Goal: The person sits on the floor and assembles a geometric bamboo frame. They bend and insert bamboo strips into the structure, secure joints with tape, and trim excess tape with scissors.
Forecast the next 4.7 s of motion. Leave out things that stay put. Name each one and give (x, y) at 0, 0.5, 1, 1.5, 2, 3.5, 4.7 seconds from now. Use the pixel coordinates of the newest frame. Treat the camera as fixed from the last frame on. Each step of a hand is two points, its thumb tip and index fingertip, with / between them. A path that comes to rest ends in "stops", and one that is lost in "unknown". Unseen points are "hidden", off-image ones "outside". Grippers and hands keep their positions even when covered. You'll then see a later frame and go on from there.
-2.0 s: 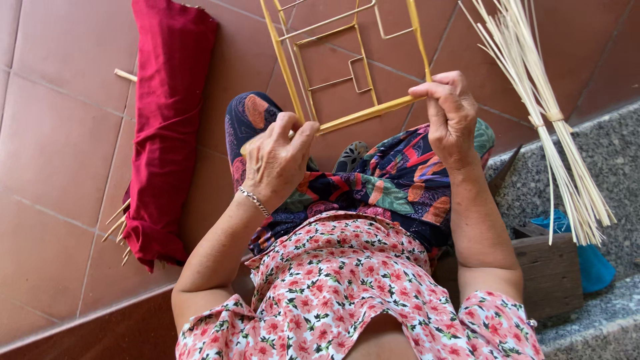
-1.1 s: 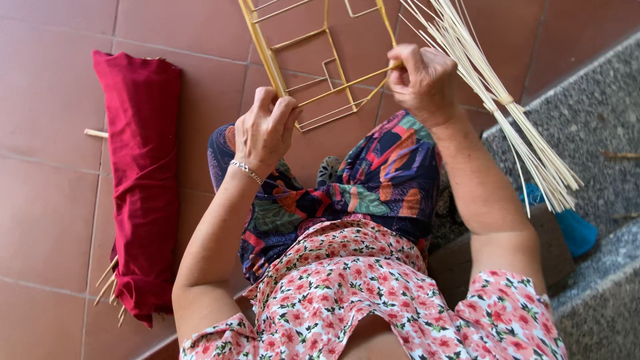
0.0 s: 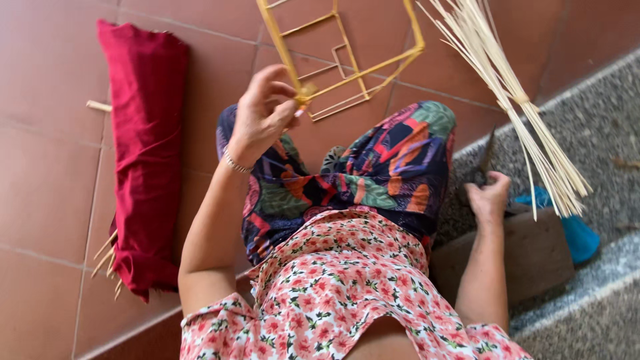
yellow taped bamboo frame: (340, 45) (333, 37) (328, 25) (329, 24) (321, 15) (321, 15) outside
roll of yellow tape: (303, 96) hidden hidden hidden (313, 117) (245, 56) hidden
large black scissors: (484, 168) (387, 177) (309, 148) (314, 148) (489, 149) (461, 130) (461, 130)
left hand: (290, 98)/(282, 70) (298, 101)/(287, 99) (294, 97)/(291, 94) (296, 101)/(294, 96) (304, 109)/(314, 108) (223, 35)/(239, 24) outside
right hand: (468, 180)/(494, 170) (425, 203)/(388, 160) (348, 172)/(331, 139) (331, 169)/(331, 136) (470, 165)/(502, 155) outside outside

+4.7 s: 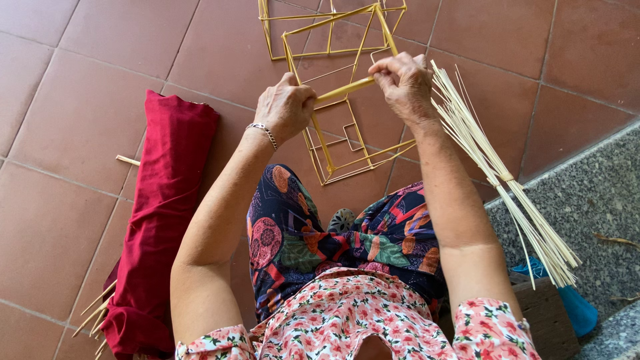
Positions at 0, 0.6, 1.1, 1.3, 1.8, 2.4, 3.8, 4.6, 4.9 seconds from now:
yellow taped bamboo frame: (345, 92) (347, 94) (352, 109) (346, 104) (350, 100) (359, 99) (359, 106) (344, 121) (329, 115)
roll of yellow tape: hidden (262, 131) (285, 128) (296, 127) (305, 120) (305, 133) (321, 184) (318, 155) (294, 132)
large black scissors: (481, 230) (481, 230) (481, 230) (481, 230) (470, 224) (413, 203) (389, 174) (476, 235) (478, 232)
left hand: (314, 100)/(313, 100) (314, 104)/(310, 103) (324, 101)/(309, 104) (299, 96)/(296, 82) (299, 104)/(302, 98) (309, 110)/(307, 109) (328, 170)/(326, 167) (318, 131)/(314, 131) (286, 97)/(283, 101)
right hand: (371, 72)/(371, 70) (372, 81)/(375, 79) (493, 168)/(489, 171) (466, 231)/(470, 235) (447, 243)/(462, 234) (491, 225)/(452, 190) (430, 204)/(432, 170) (464, 253)/(477, 248) (413, 179)/(428, 160)

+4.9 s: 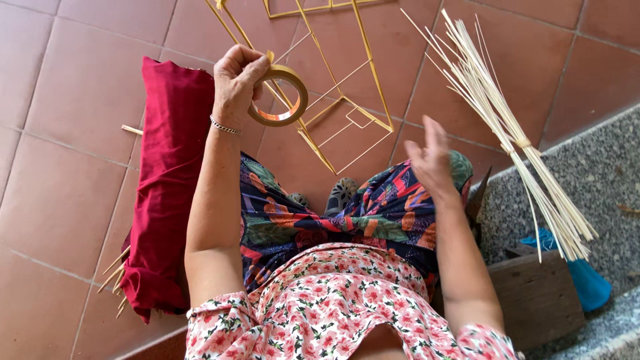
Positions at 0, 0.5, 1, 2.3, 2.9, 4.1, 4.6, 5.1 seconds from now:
yellow taped bamboo frame: (315, 75) (311, 75) (335, 77) (335, 86) (335, 87) (342, 101) (339, 99) (336, 95)
roll of yellow tape: (276, 96) (258, 68) (309, 135) (369, 148) (367, 147) (313, 163) (278, 166) (287, 163)
left hand: (264, 57)/(262, 62) (243, 28)/(243, 34) (308, 104)/(313, 110) (363, 161)/(363, 143) (358, 155)/(359, 146) (327, 152)/(306, 159) (320, 158)/(317, 153) (335, 154)/(332, 150)
right hand: (411, 142)/(428, 120) (387, 116)/(378, 120) (385, 105)/(381, 96) (401, 125)/(406, 130) (399, 123)/(403, 123) (396, 123)/(401, 125) (390, 130)/(388, 127) (398, 117)/(399, 110)

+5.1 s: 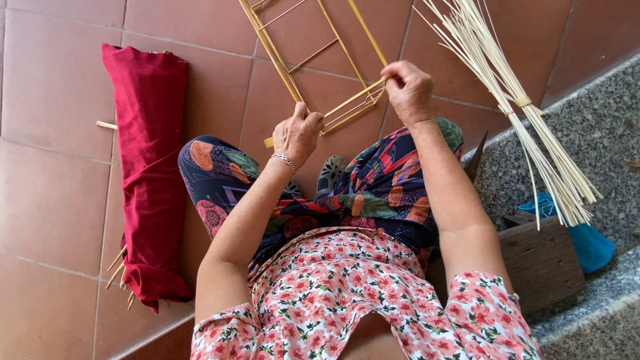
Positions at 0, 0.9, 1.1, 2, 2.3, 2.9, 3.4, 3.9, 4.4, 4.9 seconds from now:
yellow taped bamboo frame: (315, 55) (316, 46) (317, 47) (328, 51) (336, 55) (329, 56) (325, 50) (320, 39) (318, 48) (297, 62)
roll of yellow tape: (271, 142) (278, 142) hidden hidden hidden hidden hidden (323, 124) (312, 120) (211, 95)
large black scissors: (474, 162) (474, 162) (474, 162) (473, 171) (477, 170) (288, 185) (271, 157) (348, 206) (468, 198) outside
left hand: (322, 125)/(319, 121) (328, 120)/(323, 118) (323, 125)/(315, 107) (322, 122)/(315, 122) (326, 122)/(322, 119) (318, 117)/(317, 116) (318, 115)/(318, 115) (325, 124)/(324, 121) (317, 98)/(312, 96) (182, 26)/(182, 33)
right hand: (389, 75)/(389, 66) (342, 102)/(338, 106) (345, 99)/(343, 104) (447, 192)/(465, 186) (461, 182)/(482, 177) (382, 175)/(366, 173) (360, 146)/(350, 158) (422, 157)/(426, 139) (457, 174)/(483, 169) (457, 149)/(467, 139)

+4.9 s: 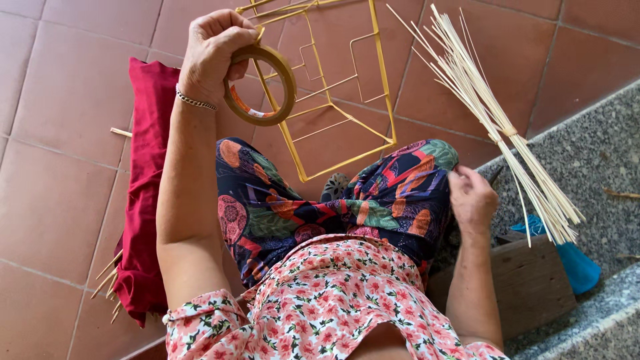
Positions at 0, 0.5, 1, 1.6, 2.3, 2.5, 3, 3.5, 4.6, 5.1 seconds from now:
yellow taped bamboo frame: (325, 80) (320, 69) (331, 60) (312, 51) (312, 51) (312, 51) (314, 47) (316, 47) (327, 55) (316, 58)
roll of yellow tape: (259, 85) (241, 69) (260, 96) (277, 89) (235, 76) (243, 76) (253, 75) hidden (240, 97) (267, 92)
left hand: (252, 29)/(250, 35) (221, 14)/(225, 22) (262, 59)/(261, 57) (277, 114)/(268, 77) (252, 55)/(234, 51) (268, 54)/(248, 52) (274, 54)/(258, 54) (276, 47)/(286, 44) (303, 66)/(290, 69) (304, 66)/(286, 76)
right hand: (453, 174)/(461, 168) (398, 92)/(385, 95) (376, 79)/(380, 69) (303, 57)/(309, 59) (344, 7)/(348, 7) (355, 10)/(360, 9) (355, 17)/(361, 17) (351, 20)/outside (313, 51)/(318, 56) (350, 49)/(350, 10)

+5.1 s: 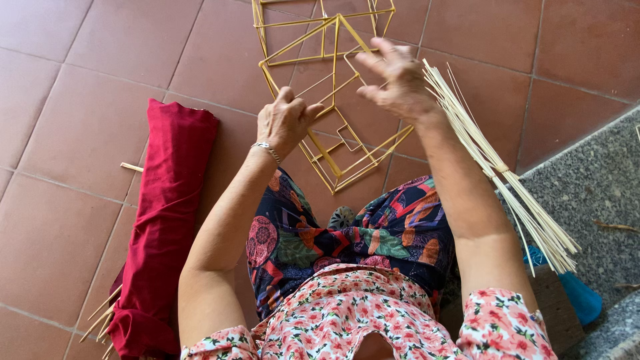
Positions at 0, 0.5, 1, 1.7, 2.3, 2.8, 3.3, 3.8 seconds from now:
yellow taped bamboo frame: (335, 100) (352, 96) (352, 94) (335, 98) (322, 96) (330, 99) (330, 99) (322, 114)
roll of yellow tape: (284, 130) (307, 126) (299, 141) (295, 138) (297, 142) (306, 161) (344, 175) (295, 144)
large black scissors: (487, 205) (487, 205) (491, 222) (172, 163) (174, 136) (232, 129) (467, 210) (475, 212)
left hand: (320, 107)/(302, 116) (300, 114)/(294, 97) (301, 117)/(299, 122) (295, 121)/(296, 118) (300, 121)/(301, 120) (308, 145)/(309, 144) (348, 178)/(347, 175) (298, 118)/(297, 119)
right hand: (361, 93)/(361, 62) (465, 228)/(473, 224) (455, 248)/(476, 243) (412, 196)/(368, 184) (335, 135)/(326, 157) (368, 174)/(354, 161) (458, 229)/(480, 221) (464, 228)/(472, 229)

